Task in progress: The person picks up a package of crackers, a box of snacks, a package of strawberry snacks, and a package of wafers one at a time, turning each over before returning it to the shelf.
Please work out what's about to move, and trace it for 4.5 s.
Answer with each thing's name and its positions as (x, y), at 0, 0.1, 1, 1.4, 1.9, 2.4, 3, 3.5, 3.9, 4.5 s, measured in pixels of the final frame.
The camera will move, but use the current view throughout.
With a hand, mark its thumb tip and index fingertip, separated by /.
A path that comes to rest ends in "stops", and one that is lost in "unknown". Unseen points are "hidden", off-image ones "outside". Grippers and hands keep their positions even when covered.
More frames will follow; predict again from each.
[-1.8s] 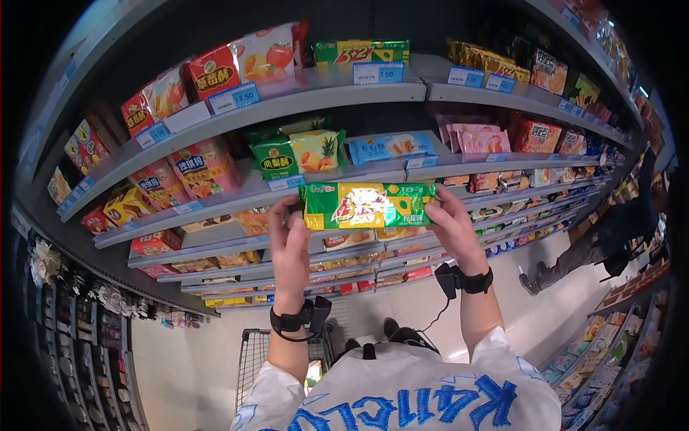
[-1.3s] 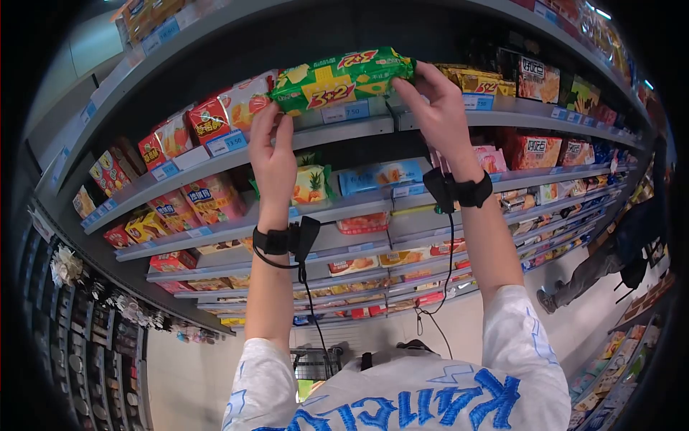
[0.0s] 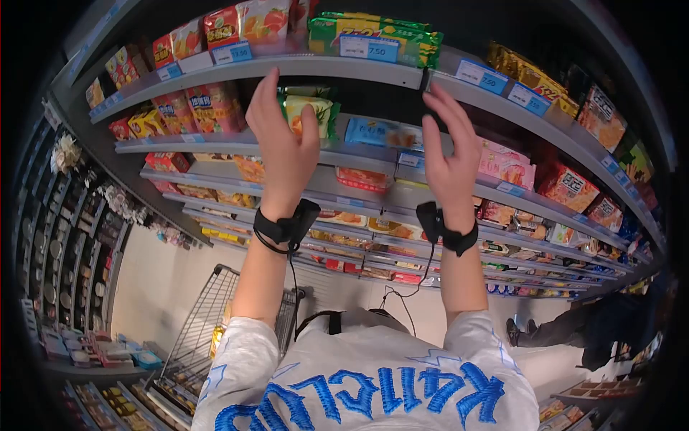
yellow 3+2 cracker package: (217, 340) (217, 340) (217, 340) (217, 340) (217, 340) (217, 340) (225, 339) (220, 340) (242, 370) (360, 358)
left hand: (310, 107)/(280, 71) (305, 145)/(276, 116) (248, 369)/(222, 362) (223, 411)/(207, 410) (205, 388)/(200, 392) (211, 352)/(212, 355) (220, 349)/(223, 351) (204, 353)/(205, 353) (228, 386)/(231, 377) (336, 385)/(328, 360)
right hand: (430, 120)/(430, 98) (399, 175)/(398, 162) (281, 350)/(277, 343) (254, 367)/(252, 359) (223, 351)/(226, 347) (225, 338)/(228, 334) (221, 331)/(224, 326) (220, 322)/(224, 320) (247, 360)/(243, 349) (398, 366)/(386, 352)

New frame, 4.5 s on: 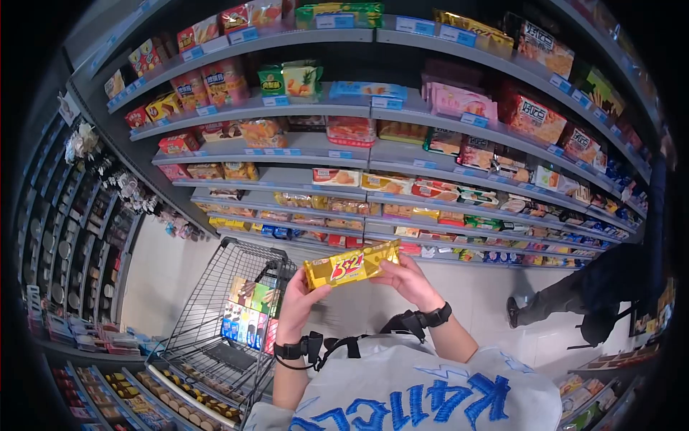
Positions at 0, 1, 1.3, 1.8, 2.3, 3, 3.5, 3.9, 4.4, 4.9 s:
yellow 3+2 cracker package: (351, 265) (483, 212) (481, 205) (468, 189) (460, 191) (464, 193) (461, 188) (461, 189) (458, 190) (457, 193)
left hand: (327, 287)/(320, 265) (468, 225)/(471, 184) (461, 220)/(464, 189) (478, 218)/(459, 186) (470, 216)/(445, 177) (453, 211)/(444, 181) (471, 210)/(455, 184) (468, 213)/(454, 181) (425, 185)/(423, 173) (421, 198)/(413, 165)
right hand: (386, 262)/(374, 255) (499, 224)/(489, 212) (505, 218)/(488, 208) (476, 213)/(451, 206) (490, 211)/(468, 198) (507, 196)/(484, 186) (471, 206)/(449, 200) (475, 209)/(456, 199) (491, 207)/(490, 201) (488, 215)/(493, 196)

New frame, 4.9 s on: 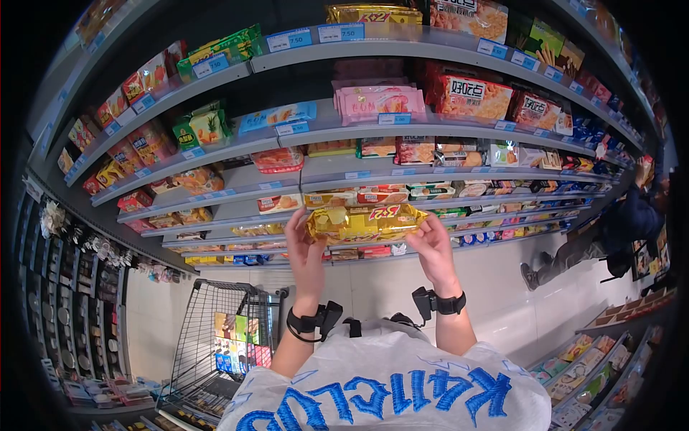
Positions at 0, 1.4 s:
yellow 3+2 cracker package: (364, 223) (346, 219)
left hand: (321, 239)/(303, 207) (287, 219)/(294, 200)
right hand: (408, 238)/(413, 213) (404, 209)/(390, 208)

